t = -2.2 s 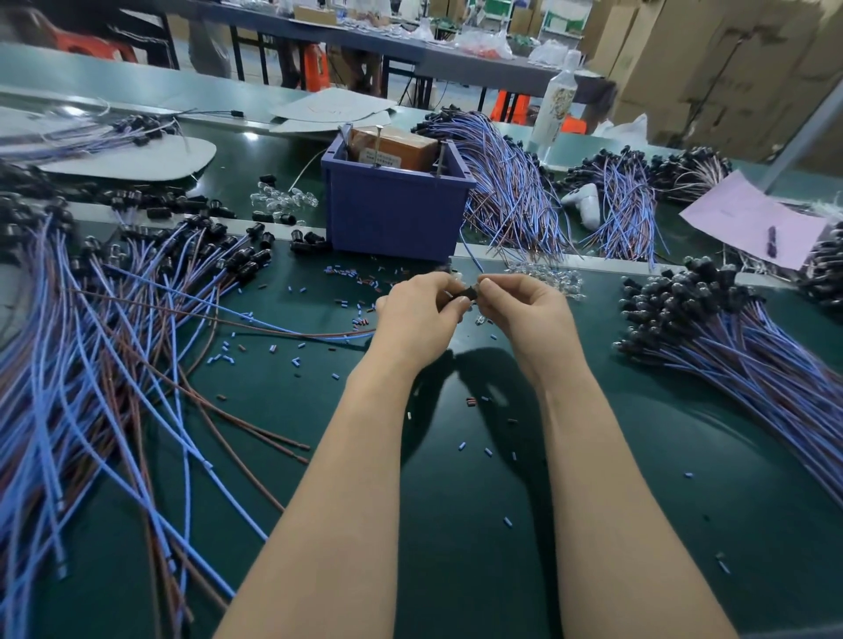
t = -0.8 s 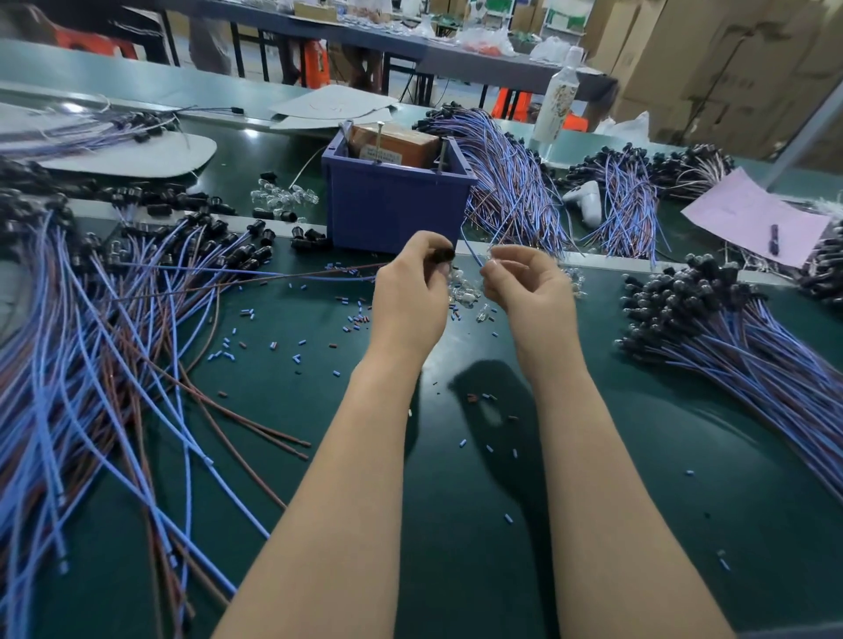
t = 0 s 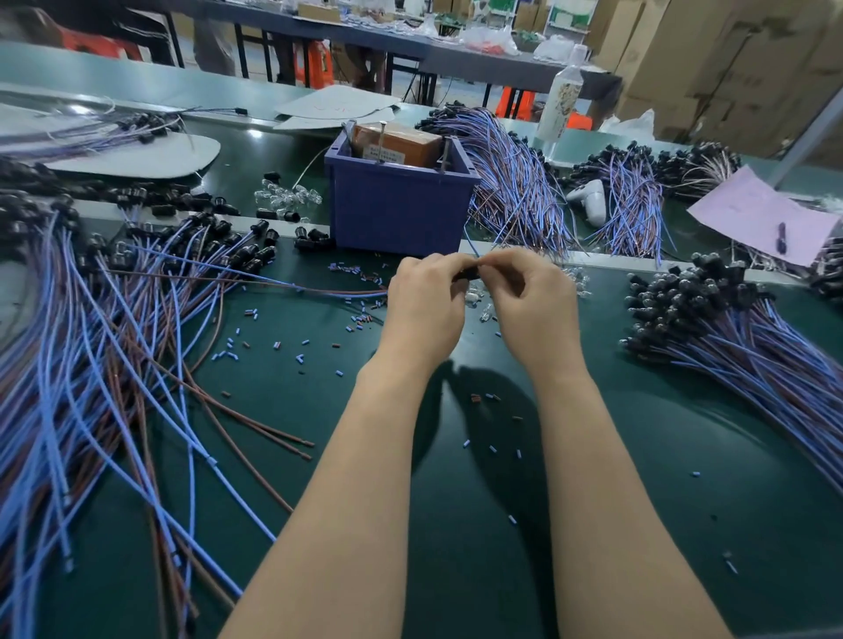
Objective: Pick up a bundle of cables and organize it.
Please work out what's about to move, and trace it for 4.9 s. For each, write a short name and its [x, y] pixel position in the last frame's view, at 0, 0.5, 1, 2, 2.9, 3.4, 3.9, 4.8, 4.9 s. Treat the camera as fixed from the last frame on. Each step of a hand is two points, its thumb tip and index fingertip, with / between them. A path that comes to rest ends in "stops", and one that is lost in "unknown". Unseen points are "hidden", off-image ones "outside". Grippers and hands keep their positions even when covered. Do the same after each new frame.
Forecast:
blue and brown wire pair with black socket: [349, 294] [350, 319] [343, 326] [349, 320] [403, 253] [441, 261] [449, 263] [454, 296] [454, 295]
left hand: [457, 278]/[476, 258] [473, 277]/[478, 266] [466, 267]/[467, 263] [462, 264]/[458, 253] [397, 245]/[418, 247] [448, 255]/[456, 271] [448, 267]/[462, 271] [430, 260]/[438, 262] [432, 262]/[440, 263]
right hand: [484, 268]/[472, 261] [489, 271]/[486, 271] [527, 261]/[521, 263] [487, 252]/[470, 265] [559, 285]/[556, 274] [463, 281]/[450, 288] [462, 283]/[454, 298] [477, 286]/[472, 258] [470, 291]/[467, 262]

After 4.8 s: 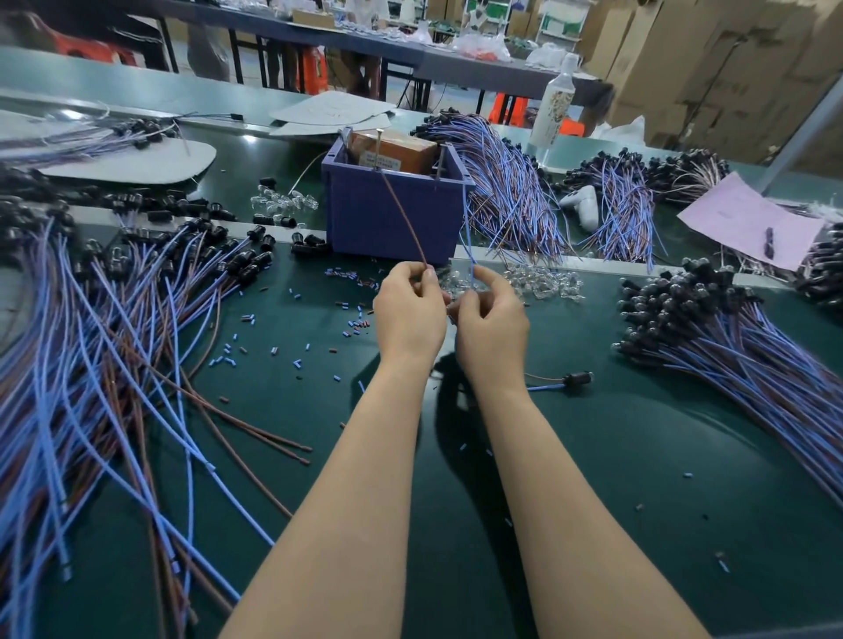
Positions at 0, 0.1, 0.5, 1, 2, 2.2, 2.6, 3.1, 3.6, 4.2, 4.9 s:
blue and brown wire pair with black socket: [450, 300] [450, 300] [450, 297] [453, 298] [453, 294] [453, 294] [455, 288] [451, 295] [451, 295] [439, 270] [363, 308]
left hand: [427, 265]/[434, 268] [428, 268]/[436, 269] [427, 271]/[435, 274] [434, 275]/[441, 276] [436, 275]/[449, 273] [435, 275]/[448, 274] [439, 274]/[446, 279] [435, 277]/[443, 284] [437, 278]/[444, 284] [429, 256]/[444, 263] [472, 271]/[473, 275]
right hand: [473, 291]/[468, 264] [466, 296]/[463, 267] [464, 298]/[460, 272] [466, 296]/[460, 270] [464, 298]/[451, 271] [464, 296]/[453, 269] [468, 299]/[455, 271] [465, 299]/[451, 274] [462, 300]/[450, 274] [445, 286]/[442, 275] [464, 322]/[440, 308]

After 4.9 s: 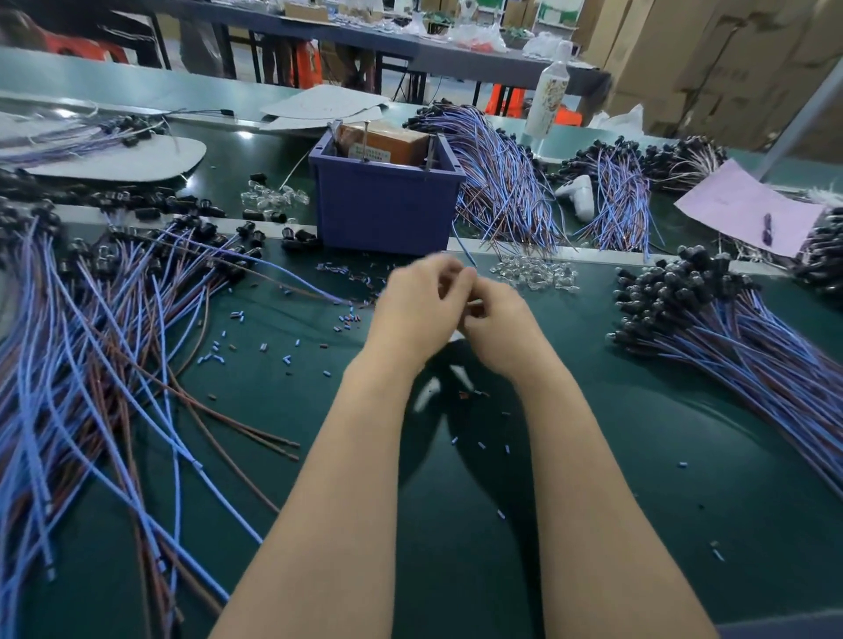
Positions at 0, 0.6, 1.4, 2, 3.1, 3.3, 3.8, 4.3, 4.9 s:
blue and brown wire pair with black socket: [353, 303] [341, 340] [316, 343] [304, 347] [295, 339] [306, 323] [324, 298] [329, 305] [332, 332]
left hand: [462, 263]/[464, 267] [476, 281]/[469, 299] [453, 288]/[445, 315] [433, 283]/[425, 316] [401, 261]/[398, 256] [415, 268]/[420, 256] [437, 282]/[447, 273] [440, 286]/[450, 278] [461, 286]/[456, 288]
right hand: [456, 315]/[431, 301] [473, 275]/[462, 286] [456, 278]/[453, 305] [432, 280]/[441, 297] [446, 281]/[447, 282] [462, 258]/[461, 249] [459, 265]/[456, 254] [453, 271]/[445, 266] [466, 272]/[461, 274]

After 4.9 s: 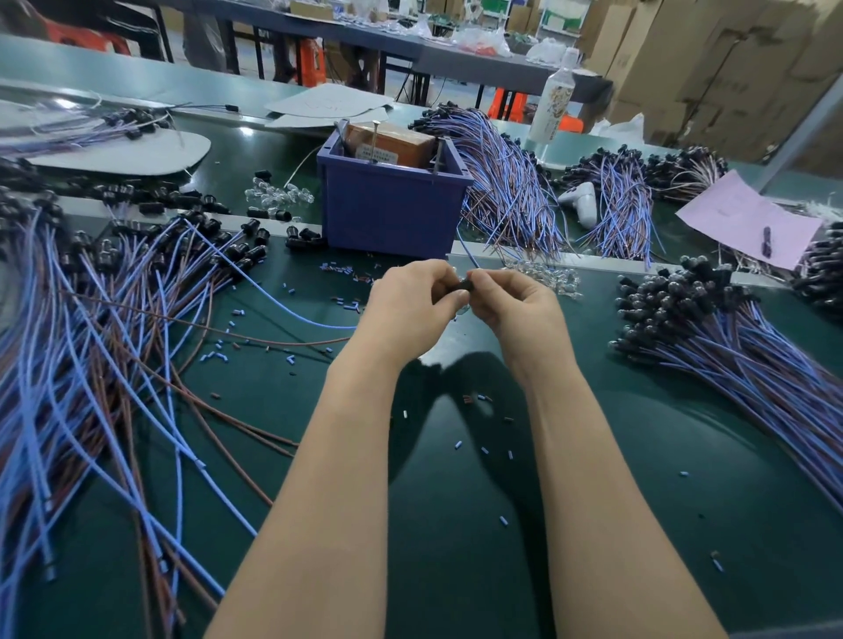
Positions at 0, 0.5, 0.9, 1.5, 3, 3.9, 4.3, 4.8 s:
blue and brown wire pair with black socket: [336, 332] [340, 328] [340, 331] [391, 280] [451, 305] [458, 333] stops
left hand: [467, 290]/[461, 291] [460, 285]/[457, 284] [462, 290]/[464, 290] [468, 264]/[472, 295] [418, 263]/[435, 279] [419, 264]/[423, 259] stops
right hand: [472, 276]/[466, 278] [483, 269]/[467, 275] [465, 278]/[460, 284] [533, 281]/[525, 291] [495, 275]/[489, 277] [498, 295]/[490, 270] [495, 294]/[482, 270] [504, 295]/[495, 273]

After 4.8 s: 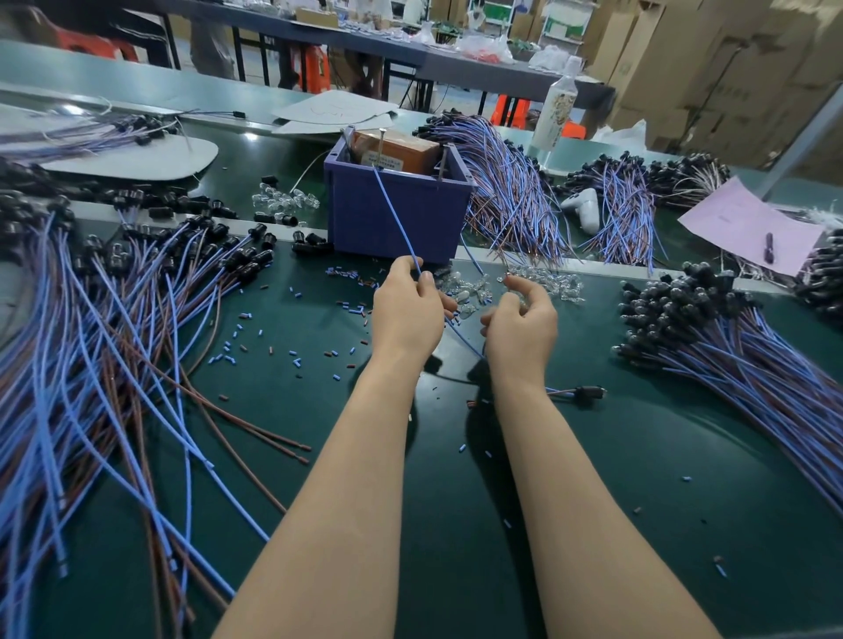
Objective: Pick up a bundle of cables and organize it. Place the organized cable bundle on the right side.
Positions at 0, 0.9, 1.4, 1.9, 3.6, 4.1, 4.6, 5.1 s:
blue and brown wire pair with black socket: [464, 339] [463, 340] [493, 275] [821, 313] hidden hidden hidden hidden
blue and brown wire pair with black socket: hidden hidden hidden hidden hidden [315, 249] [497, 255] [576, 279]
left hand: [423, 267]/[428, 258] [423, 267]/[428, 258] [496, 196]/[513, 210] [742, 270]/[786, 305] [181, 212]/[175, 191] [258, 237]/[275, 231] [487, 267]/[498, 272] [463, 278]/[470, 284]
right hand: [507, 300]/[499, 278] [504, 298]/[495, 279] [473, 267]/[463, 274] outside unknown

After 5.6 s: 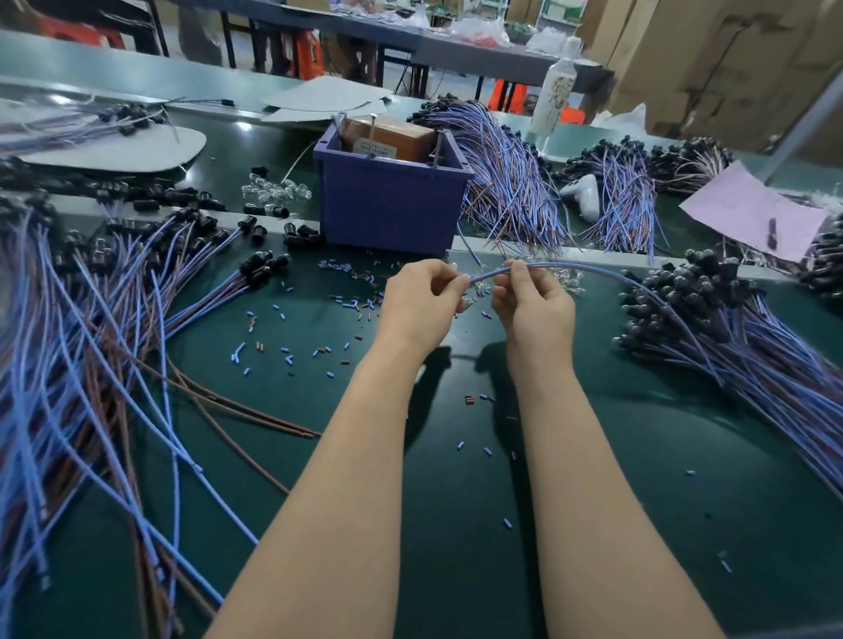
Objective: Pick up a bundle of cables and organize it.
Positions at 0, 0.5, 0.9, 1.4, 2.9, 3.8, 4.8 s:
blue and brown wire pair with black socket: [606, 273] [618, 287] [619, 294] [607, 294] [439, 277] [451, 289] [447, 313]
left hand: [465, 275]/[467, 285] [436, 246]/[449, 264] [459, 266]/[461, 278] [444, 254]/[445, 270] [368, 224]/[386, 231] [437, 275]/[444, 290] [394, 248]/[419, 254]
right hand: [514, 263]/[509, 270] [534, 259]/[526, 264] [528, 264]/[520, 267] [533, 271]/[527, 274] [446, 283]/[433, 285] [466, 276]/[445, 289] [462, 294]/[456, 261]

